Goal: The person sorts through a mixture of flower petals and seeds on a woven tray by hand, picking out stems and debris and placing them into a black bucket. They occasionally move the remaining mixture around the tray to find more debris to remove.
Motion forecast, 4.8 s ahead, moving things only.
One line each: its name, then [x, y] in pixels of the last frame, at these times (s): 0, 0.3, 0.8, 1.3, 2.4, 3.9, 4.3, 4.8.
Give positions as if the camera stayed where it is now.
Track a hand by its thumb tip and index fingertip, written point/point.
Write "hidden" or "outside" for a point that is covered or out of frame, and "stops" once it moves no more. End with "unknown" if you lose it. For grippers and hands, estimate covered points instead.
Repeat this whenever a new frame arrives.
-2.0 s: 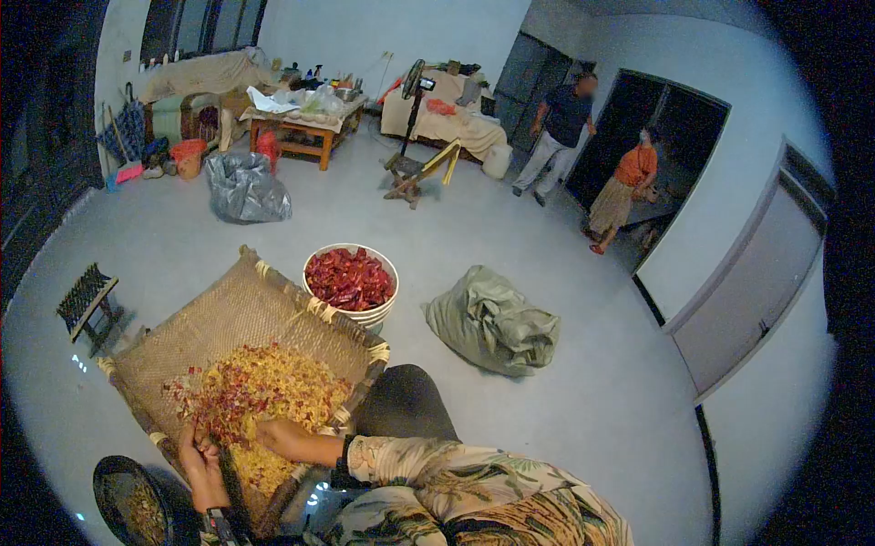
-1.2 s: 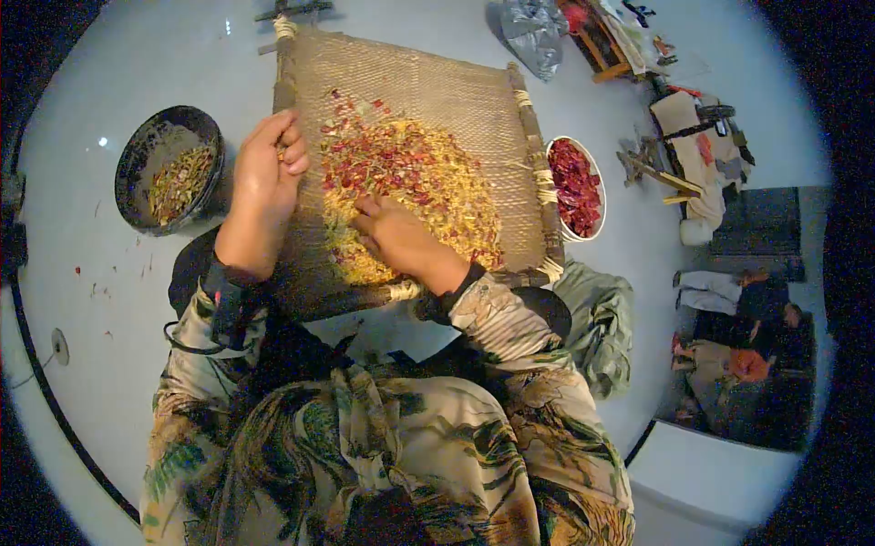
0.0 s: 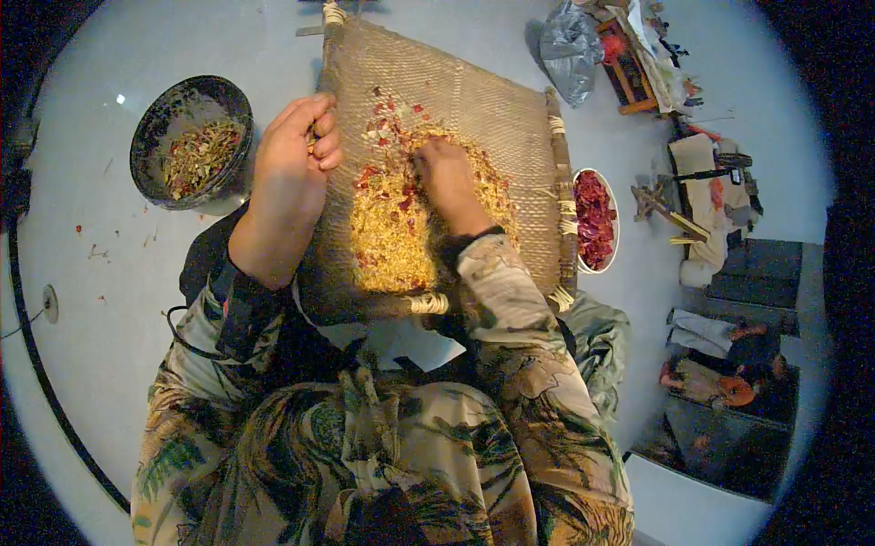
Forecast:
pile of yellow seeds and red flakes: [410, 212] [424, 206] [439, 206] stops
small bunch of dried stems: [312, 142] [330, 150] [380, 169] [405, 195] [420, 214] [426, 219] [431, 216] [403, 188]
left hand: [320, 98]/[328, 103] [338, 105]/[342, 118] [387, 133]/[384, 138] [416, 168]/[411, 177] [430, 185]/[430, 205] [435, 193]/[435, 210] [437, 184]/[441, 213] [409, 156]/[412, 171]
right hand: [423, 160]/[427, 154] [452, 217]/[453, 204] [438, 196]/[452, 200] [454, 205]/[458, 214] [475, 223]/[477, 228] [483, 207]/[480, 199] [472, 210]/[467, 214] [442, 212]/[449, 209]

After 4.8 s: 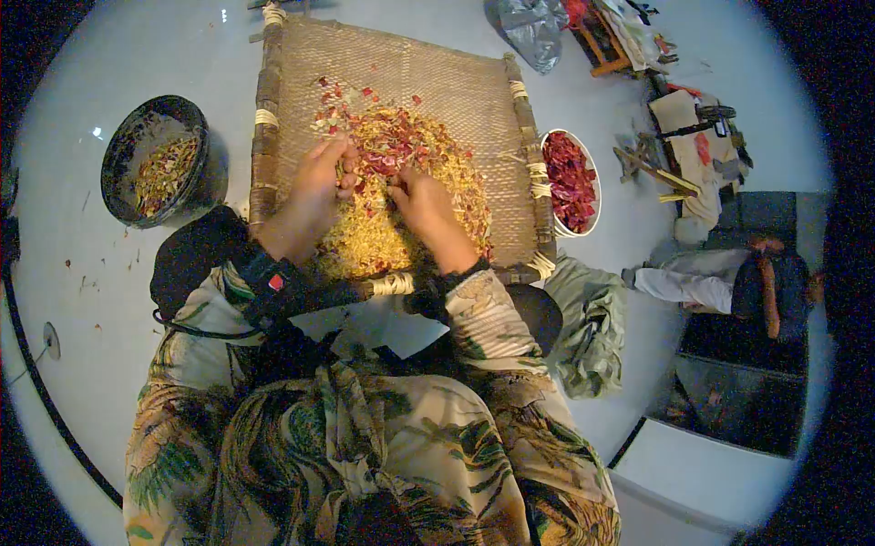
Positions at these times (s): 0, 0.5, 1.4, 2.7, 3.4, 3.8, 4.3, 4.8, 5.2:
left hand: [342, 136]/[348, 151] [349, 143]/[355, 158] [145, 122]/[155, 120] [374, 177]/[383, 190] [373, 177]/[384, 192] [370, 176]/[382, 191] [374, 178]/[384, 192] stops
right hand: [393, 189]/[401, 185] [399, 177]/[409, 185] [442, 217]/[446, 227] [439, 162]/[446, 164] [421, 192]/[424, 194] [426, 162]/[425, 147] [441, 169]/[448, 173] [429, 170]/[437, 164] [428, 167]/[430, 173]

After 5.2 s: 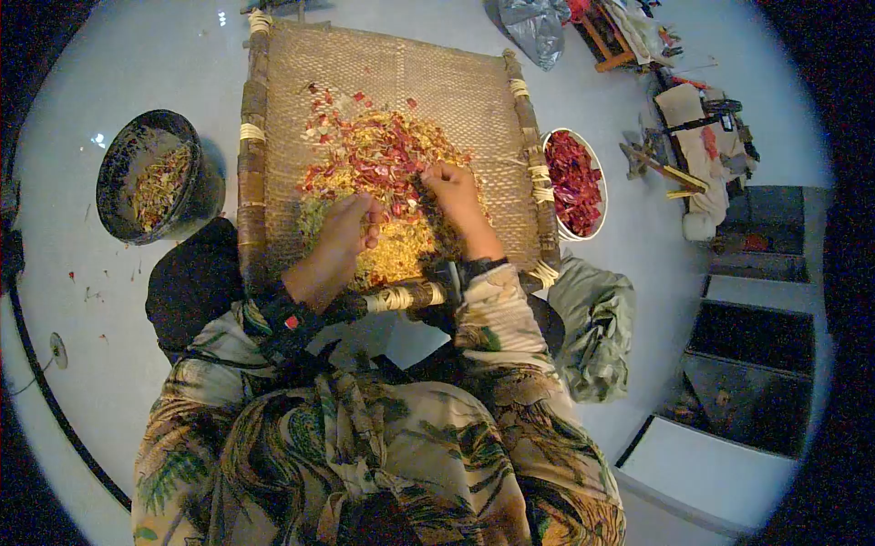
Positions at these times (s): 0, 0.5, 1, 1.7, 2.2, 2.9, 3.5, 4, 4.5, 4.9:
small bunch of dried stems: [368, 221] [371, 229] [371, 224] [372, 229] [372, 231] [376, 238] [369, 246] stops
left hand: [367, 197]/[376, 209] [372, 199]/[381, 215] [371, 197]/[379, 214] [374, 202]/[382, 217] [376, 203]/[379, 220] [379, 205]/[389, 225] [377, 216]/[375, 229] [380, 216]/[377, 233] [377, 216]/[374, 231] [375, 217]/[372, 226]
right hand: [423, 176]/[425, 182] [436, 187]/[438, 187] [418, 168]/[425, 156] [466, 187]/[476, 192] [443, 176]/[448, 177] [420, 226]/[428, 223] [489, 229]/[499, 211] [698, 242]/[708, 227] [467, 256]/[473, 243] [454, 251]/[460, 241]

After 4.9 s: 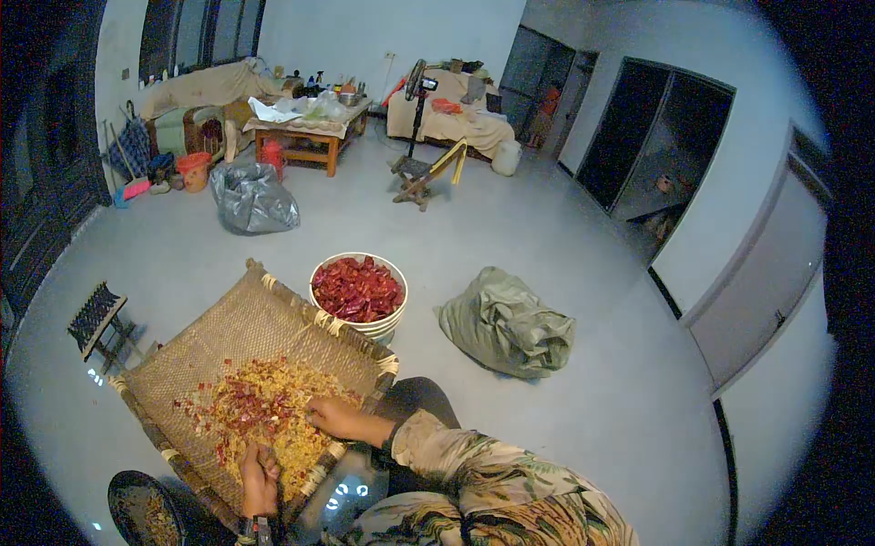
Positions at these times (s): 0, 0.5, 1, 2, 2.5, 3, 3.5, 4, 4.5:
small bunch of dried stems: [265, 461] [265, 463] [266, 462] [265, 463] [266, 464] [267, 463] [263, 460] [245, 454] [246, 453]
left hand: [253, 445]/[256, 450] [253, 444]/[258, 452] [254, 444]/[259, 452] [254, 444]/[259, 452] [253, 446]/[262, 455] [256, 445]/[262, 452] [253, 444]/[259, 456] [234, 439]/[242, 444] [234, 437]/[242, 442]
right hand: [310, 420]/[310, 411] [308, 424]/[307, 416] [308, 425]/[308, 417] [309, 426]/[311, 421] [310, 427]/[312, 421] [309, 428]/[311, 423] [310, 431]/[312, 425] [301, 403]/[303, 398] [295, 410]/[297, 404]

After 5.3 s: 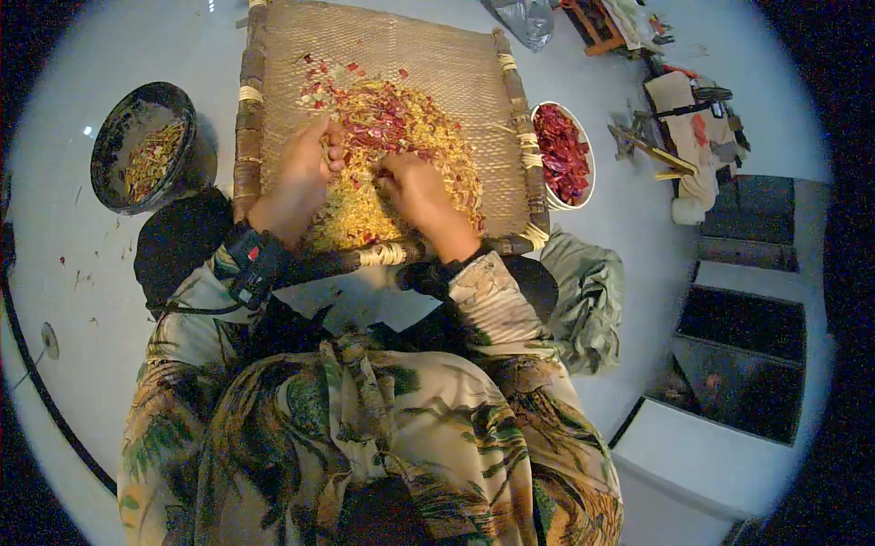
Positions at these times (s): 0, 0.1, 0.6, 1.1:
right hand: [387, 179]/[384, 166] [383, 183]/[378, 171] [409, 165]/[411, 163] [362, 192]/[363, 187]

